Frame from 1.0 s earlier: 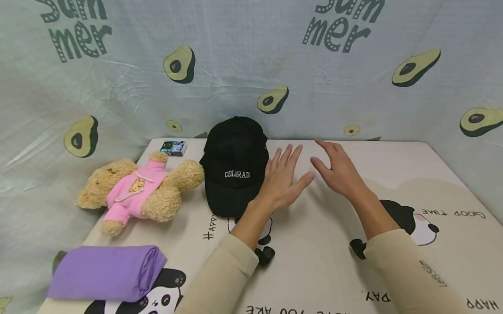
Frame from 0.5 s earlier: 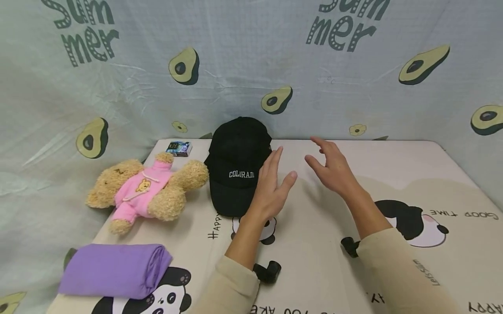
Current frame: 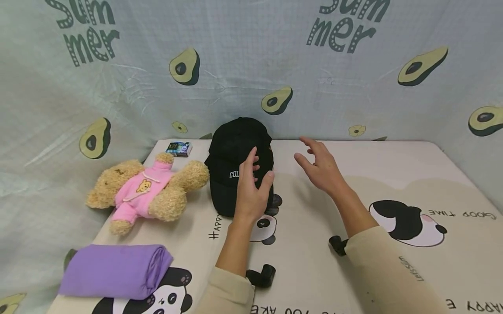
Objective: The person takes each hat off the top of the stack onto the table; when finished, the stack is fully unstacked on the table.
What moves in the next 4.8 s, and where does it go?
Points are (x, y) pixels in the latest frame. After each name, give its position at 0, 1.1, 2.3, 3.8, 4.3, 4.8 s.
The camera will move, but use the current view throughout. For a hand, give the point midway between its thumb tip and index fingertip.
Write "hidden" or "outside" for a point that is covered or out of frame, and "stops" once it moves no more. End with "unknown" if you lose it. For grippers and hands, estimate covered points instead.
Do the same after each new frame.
black cap with white COLORADO lettering: (237, 164) (237, 164) (245, 163) (258, 159) (270, 157) (284, 156)
left hand: (261, 159) (230, 168) (231, 167) (243, 160) (254, 157) (267, 160)
right hand: (295, 147) (274, 151) (261, 156) (273, 148) (286, 144) (299, 142)

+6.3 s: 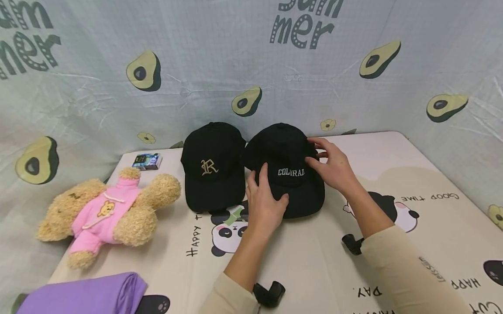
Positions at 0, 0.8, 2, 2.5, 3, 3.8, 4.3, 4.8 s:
black cap with white COLORADO lettering: (288, 166) (301, 164) (319, 162) (326, 164) (332, 165) (342, 163) (347, 162) (351, 161)
right hand: (305, 149) (319, 148) (338, 147) (345, 148) (351, 149) (363, 146) (368, 146) (371, 145)

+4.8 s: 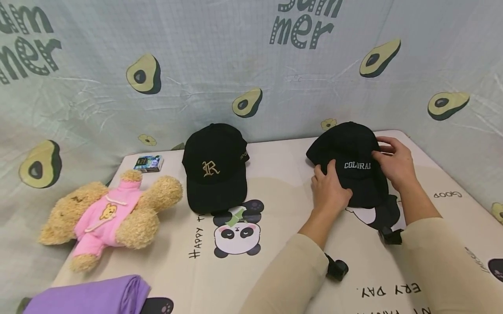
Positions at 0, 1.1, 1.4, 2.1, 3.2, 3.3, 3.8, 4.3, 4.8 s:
black cap with white COLORADO lettering: (352, 160) (368, 161) (375, 161) (368, 160) (369, 161) (369, 161) (370, 159) (373, 158) (376, 155)
left hand: (338, 174) (355, 179) (363, 181) (364, 185) (322, 180) (320, 179) (297, 175) (262, 169) (234, 165)
right hand: (372, 143) (386, 136) (391, 133) (373, 148) (379, 144) (380, 144) (382, 142) (387, 140) (392, 138)

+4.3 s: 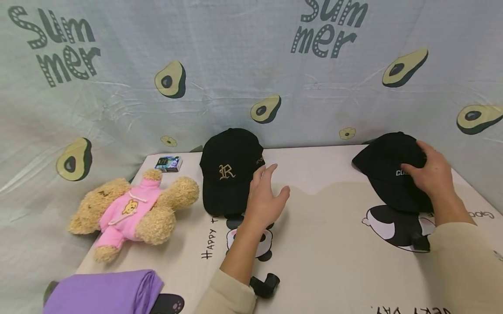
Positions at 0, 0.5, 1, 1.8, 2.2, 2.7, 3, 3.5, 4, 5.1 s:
black cap with white COLORADO lettering: (395, 169) (398, 167) (402, 166) (409, 165) (409, 164) (410, 163) (411, 163) (410, 161) (410, 160) (416, 164)
left hand: (278, 175) (250, 169) (228, 174) (218, 183) (219, 185) stops

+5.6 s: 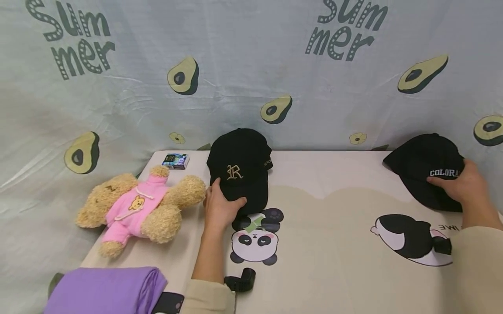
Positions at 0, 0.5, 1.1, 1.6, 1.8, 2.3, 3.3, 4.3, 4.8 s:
right hand: (445, 170) (457, 164) (441, 156) (414, 152) (406, 153) (388, 149) (354, 148) (338, 147) (326, 148)

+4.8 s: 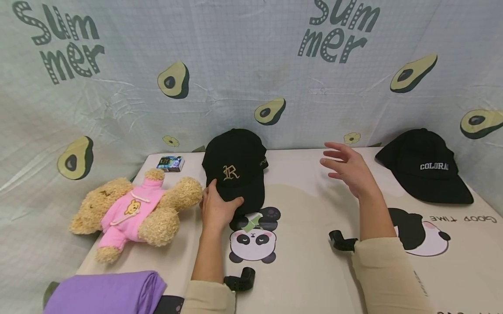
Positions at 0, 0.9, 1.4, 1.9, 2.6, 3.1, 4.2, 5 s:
right hand: (320, 151) (301, 152) (290, 154) (281, 154) (261, 163) (254, 172) stops

